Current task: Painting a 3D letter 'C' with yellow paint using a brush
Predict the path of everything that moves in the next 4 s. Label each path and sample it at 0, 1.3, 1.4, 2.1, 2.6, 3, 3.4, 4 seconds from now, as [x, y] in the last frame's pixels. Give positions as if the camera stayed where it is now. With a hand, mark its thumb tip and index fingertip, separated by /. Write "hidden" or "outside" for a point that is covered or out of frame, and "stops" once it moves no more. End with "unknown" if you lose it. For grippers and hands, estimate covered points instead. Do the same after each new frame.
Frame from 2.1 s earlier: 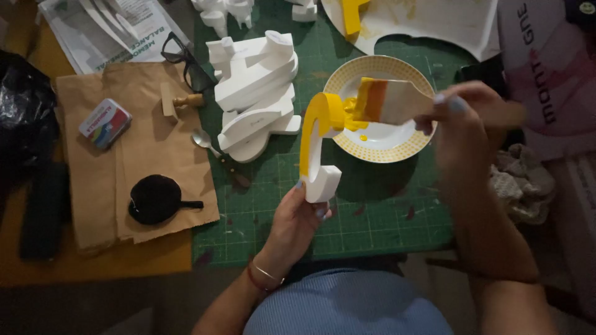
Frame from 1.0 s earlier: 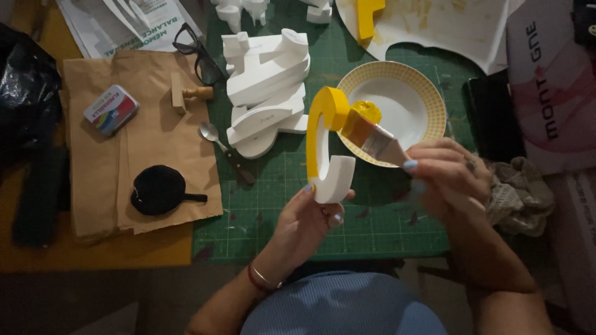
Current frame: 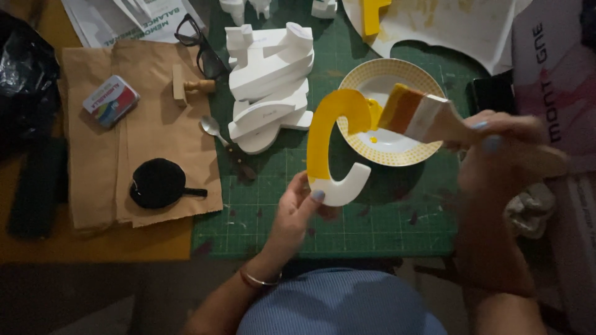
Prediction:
3D letter C, yellow and white: [319, 144] [333, 167] [333, 168] [335, 166] [320, 153] [329, 157] [322, 155] [318, 153]
wooden-handled paintbrush: [452, 128] [451, 113] [453, 114] [469, 102] [409, 169] [386, 173] stops
left hand: [320, 194]/[323, 175] [317, 200]/[319, 176] [320, 202]/[320, 176] [323, 203]/[323, 178] [314, 198]/[301, 169] [322, 208]/[310, 176] [317, 202]/[303, 172] [313, 201]/[301, 170]
right hand: [502, 127]/[486, 129] [483, 87]/[458, 104] [493, 84]/[466, 104] [508, 76]/[493, 91] [406, 197]/[413, 180] [377, 192]/[378, 181] [379, 187]/[384, 183] [382, 193]/[381, 181]

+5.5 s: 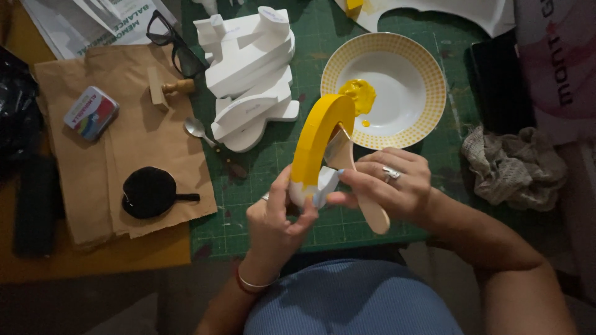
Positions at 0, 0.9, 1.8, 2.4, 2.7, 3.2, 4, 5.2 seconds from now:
3D letter C, yellow and white: [309, 147] [286, 130] [301, 135] [296, 136] [302, 139] [301, 139] [301, 140] [290, 148]
wooden-handled paintbrush: [352, 177] [423, 115] [357, 130] [379, 132] [369, 133] [376, 132] [373, 139] [399, 136]
left hand: [312, 199]/[293, 168] [279, 176]/[309, 165] [289, 191]/[318, 181] [283, 191]/[313, 181] [287, 190]/[319, 185] [286, 191]/[318, 183] [288, 190]/[320, 185] [294, 199]/[312, 180]
right hand: [335, 191]/[343, 177] [463, 108]/[442, 122] [361, 136]/[353, 124] [391, 131]/[376, 129] [380, 129]/[367, 126] [389, 130]/[376, 126] [383, 141]/[366, 139] [429, 136]/[415, 133]

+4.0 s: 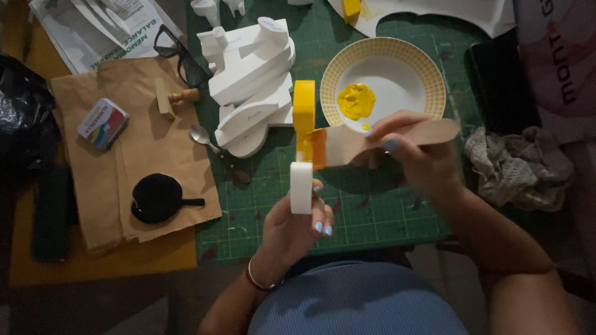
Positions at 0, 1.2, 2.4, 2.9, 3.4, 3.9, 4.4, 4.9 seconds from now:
3D letter C, yellow and white: [303, 144] [292, 153] [297, 151] [292, 147] [293, 146] [283, 147] [301, 150] [311, 152]
wooden-handled paintbrush: [371, 141] [396, 139] [363, 154] [369, 141] [358, 132] [409, 124] [359, 180] [341, 179]
left hand: [291, 194]/[322, 188] [296, 202]/[315, 183] [303, 203]/[323, 181] [296, 197]/[320, 180] [301, 195]/[328, 182] [301, 197]/[306, 185] [316, 205]/[307, 195] [333, 207]/[310, 203]
right hand: [380, 144]/[364, 142] [424, 137]/[412, 135] [382, 156]/[369, 155] [396, 142]/[382, 138] [380, 132]/[368, 126] [427, 122]/[421, 124] [358, 200]/[350, 187] [329, 195]/[332, 183]

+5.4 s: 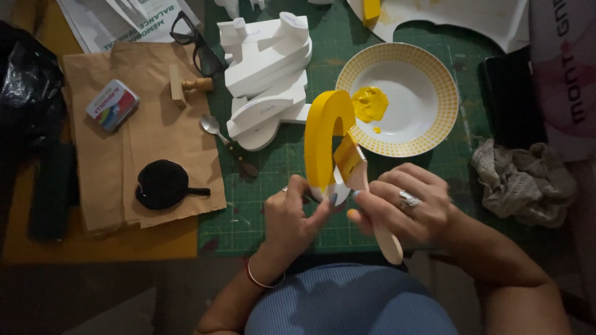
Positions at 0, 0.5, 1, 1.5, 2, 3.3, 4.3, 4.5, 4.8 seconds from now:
3D letter C, yellow and white: [318, 144] [320, 145] [306, 143] [292, 137] [296, 135] [321, 141] [324, 172] [302, 145] [326, 135]
wooden-handled paintbrush: [363, 191] [373, 177] [414, 120] [382, 153] [386, 156] [365, 181] [377, 188] [368, 184] [354, 175]
left hand: [337, 201]/[312, 195] [333, 202]/[312, 197] [319, 195]/[310, 191] [312, 193]/[303, 182] [311, 193]/[305, 181] [307, 182]/[300, 162] [299, 170]/[287, 159] [296, 172]/[283, 162] [308, 175]/[294, 165]
right hand: [352, 211]/[358, 199] [366, 192]/[365, 185] [428, 138]/[430, 127] [386, 167]/[383, 154] [391, 175]/[386, 159] [375, 197]/[361, 186] [370, 192]/[356, 181] [377, 200]/[362, 188] [349, 189]/[344, 177]

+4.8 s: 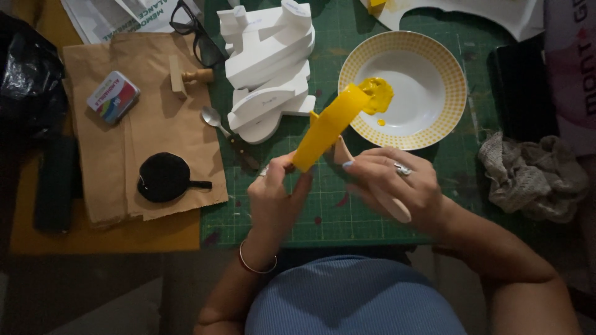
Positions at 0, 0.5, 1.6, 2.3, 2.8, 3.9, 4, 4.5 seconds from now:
3D letter C, yellow and white: [328, 128] [329, 129] [333, 126] [333, 121] [311, 109] [326, 112] [327, 114] [304, 113]
wooden-handled paintbrush: [356, 169] [359, 182] [365, 172] [365, 175] [427, 116] [371, 164] [371, 160] [389, 145]
left hand: [309, 169]/[296, 159] [307, 169]/[294, 159] [307, 170]/[293, 154] [303, 166]/[290, 154] [302, 164]/[286, 148] [305, 167]/[294, 156] [305, 166]/[294, 155] [300, 166]/[288, 153]
right hand: [350, 184]/[345, 171] [355, 190]/[349, 182] [365, 184]/[359, 172] [367, 190]/[360, 175] [432, 123]/[425, 115] [367, 170]/[361, 165] [368, 171]/[360, 165] [387, 155]/[383, 146]

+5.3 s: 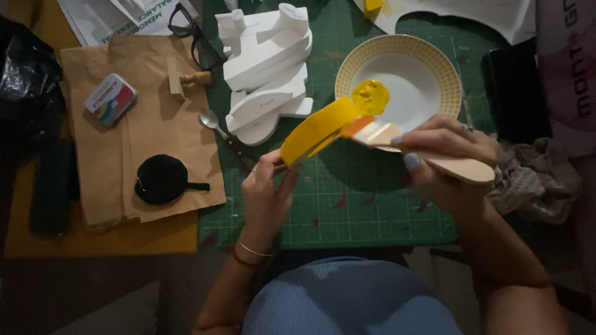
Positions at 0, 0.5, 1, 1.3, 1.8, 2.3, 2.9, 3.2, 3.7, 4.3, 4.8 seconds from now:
3D letter C, yellow and white: [315, 130] [291, 118] [264, 107] [255, 107] [272, 105] [276, 104] [286, 110] [290, 109] stops
wooden-handled paintbrush: [408, 148] [393, 144] [385, 149] [406, 143] [434, 101] [418, 92] [399, 136] [404, 142] [413, 127] [416, 125] [413, 131]
left hand: [300, 169]/[287, 153] [298, 170]/[286, 152] [302, 174]/[297, 156] [296, 172]/[294, 155] [300, 166]/[305, 151] [300, 163]/[305, 152] [300, 172]/[319, 160] stops
right hand: [408, 152]/[401, 141] [395, 149]/[388, 141] [408, 164]/[390, 149] [424, 159]/[410, 147] [458, 108]/[446, 97] [417, 88]/[413, 90] [432, 135]/[412, 126] [436, 146]/[417, 130] [440, 125]/[421, 118] [443, 119]/[424, 113] [438, 128]/[421, 120]

